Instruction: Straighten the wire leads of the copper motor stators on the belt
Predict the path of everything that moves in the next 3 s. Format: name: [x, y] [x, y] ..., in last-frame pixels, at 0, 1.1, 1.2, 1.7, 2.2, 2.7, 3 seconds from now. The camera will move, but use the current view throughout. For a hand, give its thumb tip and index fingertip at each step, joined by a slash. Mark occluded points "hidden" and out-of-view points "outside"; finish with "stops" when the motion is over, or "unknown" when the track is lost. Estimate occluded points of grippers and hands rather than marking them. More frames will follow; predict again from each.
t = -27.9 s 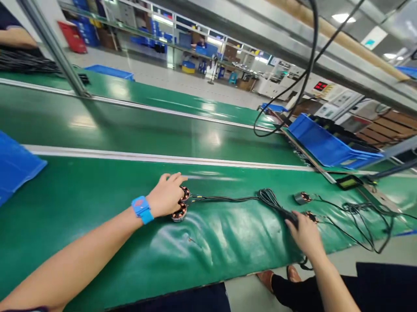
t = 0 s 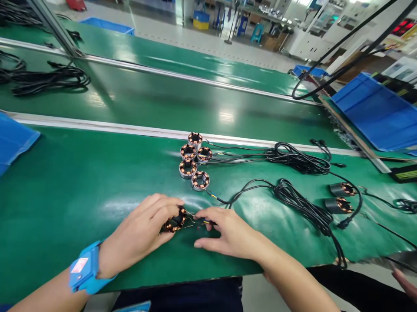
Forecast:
copper-wound motor stator: [173, 219] [188, 226] stops
copper-wound motor stator: [200, 180] [200, 180] [201, 180] [184, 196] [184, 201] [180, 213] [180, 213]
left hand: [175, 221]/[179, 217] [189, 195]/[198, 181] [192, 192]/[197, 182] [191, 202]/[178, 201] [195, 208]/[196, 200] [185, 197]/[194, 182] [192, 182]/[187, 176]
right hand: [194, 245]/[192, 219] [226, 178]/[214, 184] [218, 175]/[208, 186] [207, 189]/[204, 195] [206, 191]/[206, 194] [214, 192]/[208, 193] [212, 168]/[204, 168]

